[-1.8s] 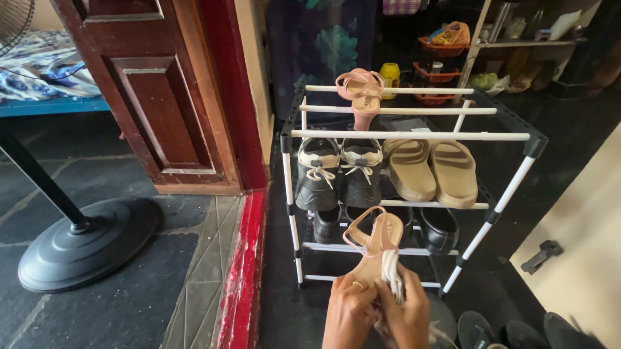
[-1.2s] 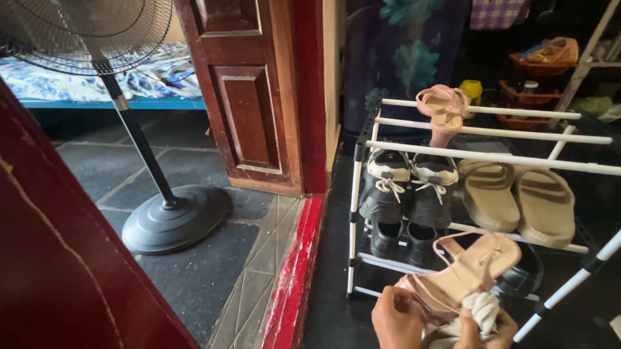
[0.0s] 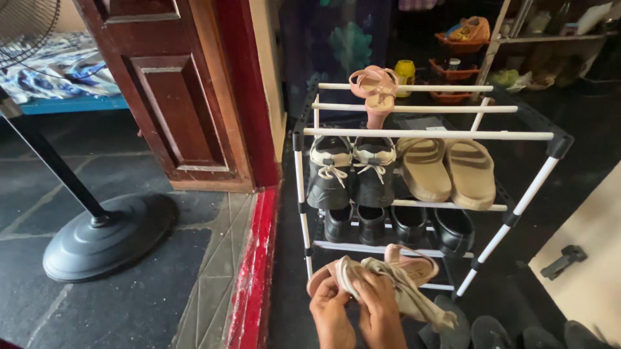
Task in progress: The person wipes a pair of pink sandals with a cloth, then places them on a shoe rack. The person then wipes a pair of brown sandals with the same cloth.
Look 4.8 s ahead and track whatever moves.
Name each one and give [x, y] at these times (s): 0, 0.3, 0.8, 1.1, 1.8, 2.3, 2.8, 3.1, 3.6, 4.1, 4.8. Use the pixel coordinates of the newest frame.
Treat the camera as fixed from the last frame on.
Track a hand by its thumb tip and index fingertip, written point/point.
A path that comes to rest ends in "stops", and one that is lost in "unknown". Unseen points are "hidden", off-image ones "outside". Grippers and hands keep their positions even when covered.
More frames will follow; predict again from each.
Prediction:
pink heeled sandal: [374, 270] [350, 254] [366, 254] [374, 250] [377, 254] [373, 266] [373, 269] [374, 263] [362, 270] stops
off-white cloth: [393, 287] [391, 275] [400, 269] [390, 262] [399, 266] [409, 261] [439, 266] [388, 275] [397, 265] [438, 254] [409, 270]
left hand: [346, 280]/[347, 274] [322, 272]/[324, 268] [329, 270]/[332, 266] [338, 271]/[345, 263] [343, 271]/[347, 262] [342, 272]/[343, 267] [345, 273]/[345, 270] [333, 272]/[334, 265] [331, 273]/[331, 270] [343, 278]/[333, 270] [354, 279]/[344, 272]
right hand: [361, 294]/[352, 272] [374, 305]/[362, 292] [383, 282]/[389, 265] [399, 265]/[400, 252] [411, 273]/[411, 265] [392, 269]/[398, 255] [444, 274]/[451, 261] [376, 280]/[378, 270] [392, 277]/[392, 266] [447, 268]/[451, 256] [394, 272]/[394, 262]

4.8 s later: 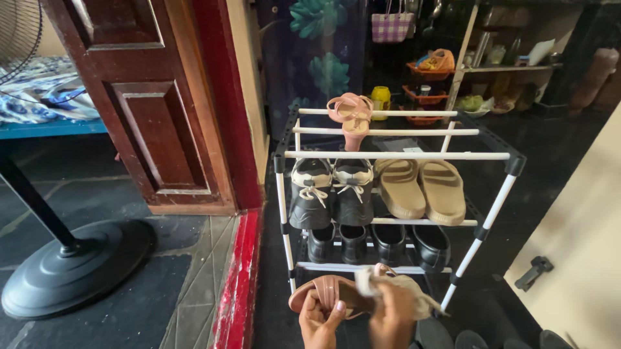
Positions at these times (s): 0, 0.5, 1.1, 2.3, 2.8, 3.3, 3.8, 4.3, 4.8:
pink heeled sandal: [347, 293] [355, 292] [359, 285] [337, 284] [345, 288] [343, 290] [360, 290] [361, 297] [344, 300]
off-white cloth: [393, 289] [399, 286] [397, 308] [391, 277] [396, 284] [374, 305] [345, 294] [346, 291] [358, 281]
left hand: [342, 302]/[332, 295] [341, 300]/[333, 294] [348, 304]/[347, 293] [318, 295]/[316, 290] [330, 297]/[326, 291] [323, 298]/[322, 291] [340, 308]/[335, 287] [344, 310]/[342, 292] [350, 313]/[352, 306]
right hand: [380, 292]/[378, 281] [408, 298]/[406, 282] [363, 304]/[357, 286] [392, 305]/[402, 281] [401, 305]/[397, 276] [386, 305]/[382, 285] [339, 308]/[331, 292] [348, 305]/[340, 283] [362, 291]/[355, 274]

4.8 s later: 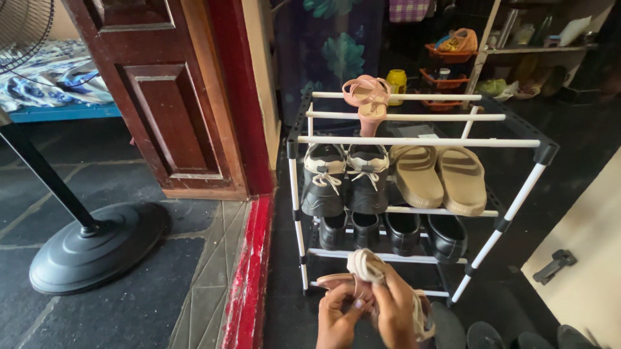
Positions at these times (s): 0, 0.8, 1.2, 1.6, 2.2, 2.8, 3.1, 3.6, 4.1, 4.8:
pink heeled sandal: [357, 288] [354, 275] [344, 269] [362, 275] [370, 272] [357, 272] [359, 276] [359, 274] [351, 272] [360, 270]
off-white cloth: [373, 270] [439, 288] [390, 282] [401, 296] [421, 289] [455, 295] [399, 292] [389, 296] [437, 301] [371, 303]
left hand: [363, 301]/[365, 294] [332, 282]/[332, 275] [334, 284]/[333, 277] [349, 288]/[349, 276] [358, 292]/[359, 280] [328, 283]/[329, 276] [331, 285]/[333, 278] [329, 285]/[330, 280] [315, 283]/[317, 280] [328, 284]/[330, 269]
right hand: [377, 280]/[369, 263] [397, 293]/[391, 279] [364, 303]/[356, 286] [369, 306]/[363, 285] [384, 294]/[381, 284] [447, 296]/[452, 280] [399, 298]/[410, 275] [377, 308]/[375, 284] [435, 297]/[444, 286] [373, 303]/[380, 285]

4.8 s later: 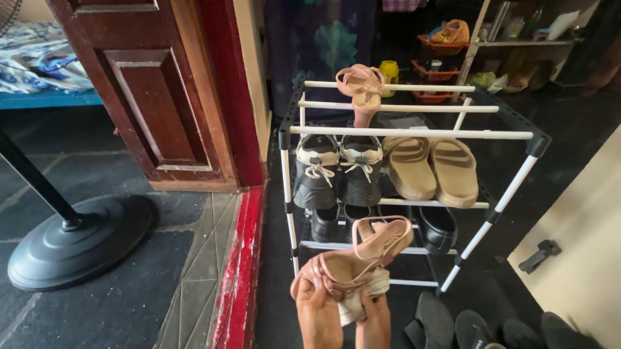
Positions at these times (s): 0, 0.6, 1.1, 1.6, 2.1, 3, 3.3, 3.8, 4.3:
pink heeled sandal: [351, 262] [334, 262] [349, 291] [355, 269] [315, 278] [310, 286] [299, 286] [287, 279] [296, 282]
off-white cloth: [363, 294] [402, 296] [387, 304] [410, 289] [393, 290] [355, 318] [352, 294] [342, 289] [369, 288]
left hand: [319, 276]/[321, 261] [298, 278]/[299, 264] [301, 285]/[306, 294] [344, 276]/[316, 254] [293, 277]/[322, 256] [289, 281]/[316, 266] [285, 285]/[295, 274] [301, 281]/[279, 279] [309, 283]/[289, 270]
right hand: [364, 294]/[371, 275] [418, 291]/[429, 274] [395, 287]/[400, 274] [390, 301]/[404, 279] [411, 283]/[405, 267] [366, 313]/[352, 295] [362, 307]/[351, 284] [347, 314]/[330, 290] [382, 310]/[364, 291]

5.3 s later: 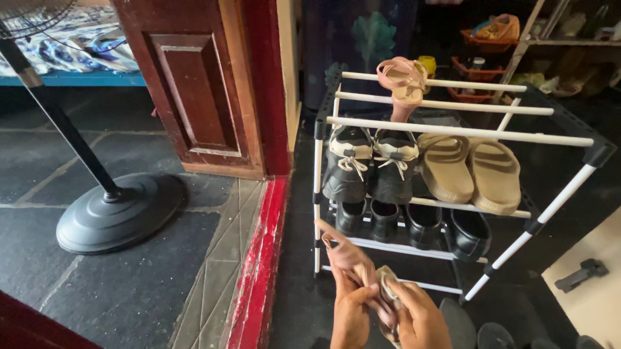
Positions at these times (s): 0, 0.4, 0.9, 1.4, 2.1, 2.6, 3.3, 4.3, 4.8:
pink heeled sandal: [354, 269] [355, 259] [350, 257] [372, 273] [376, 263] [383, 256] [391, 266] [380, 260] [383, 259]
off-white cloth: [388, 294] [385, 273] [372, 298] [396, 251] [386, 283] [389, 273] [398, 295] [382, 280] [380, 284]
left hand: [370, 289]/[335, 248] [356, 273]/[340, 255] [340, 272]/[326, 256] [351, 280]/[350, 265] [352, 277]/[349, 265] [361, 277]/[358, 264] [363, 278]/[359, 263] [354, 272]/[352, 261] [361, 275]/[357, 262]
right hand: [401, 304]/[389, 279] [394, 296]/[391, 271] [390, 318]/[373, 300] [389, 274]/[380, 252] [391, 298]/[379, 272] [380, 301]/[373, 270] [418, 309]/[411, 299] [396, 298]/[392, 273] [383, 303]/[372, 275]

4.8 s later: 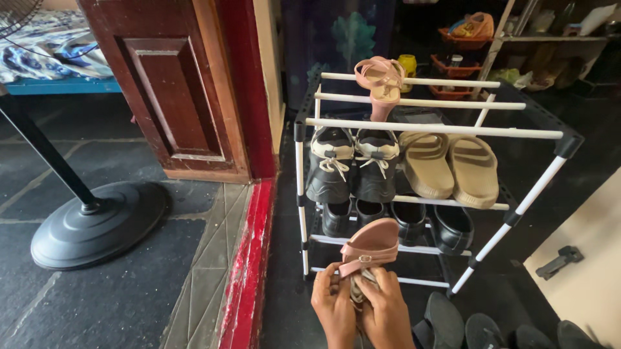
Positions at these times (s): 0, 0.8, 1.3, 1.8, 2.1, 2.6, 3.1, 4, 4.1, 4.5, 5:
pink heeled sandal: [367, 260] [331, 268] [321, 260] [347, 258] [340, 259] [324, 256] [320, 257] [341, 261] [341, 261] [337, 261] [349, 262]
off-white cloth: [362, 286] [389, 289] [370, 297] [379, 278] [366, 286] [363, 325] outside stops
left hand: [345, 277]/[341, 265] [314, 275]/[308, 270] [307, 276]/[298, 273] [345, 272]/[337, 267] [334, 275]/[323, 269] [316, 273]/[308, 269] [311, 273]/[305, 268] [321, 267]/[320, 263] [324, 268]/[319, 264] [330, 270]/[318, 267] [340, 273]/[332, 271]
right hand: [368, 303]/[356, 277] [386, 289]/[395, 273] [378, 302]/[381, 287] [379, 287]/[380, 278] [374, 300]/[371, 283] [371, 329]/[369, 315] [393, 290]/[389, 283] [400, 298]/[394, 281] [399, 298]/[392, 282] [400, 289]/[407, 275] [368, 303]/[360, 295]

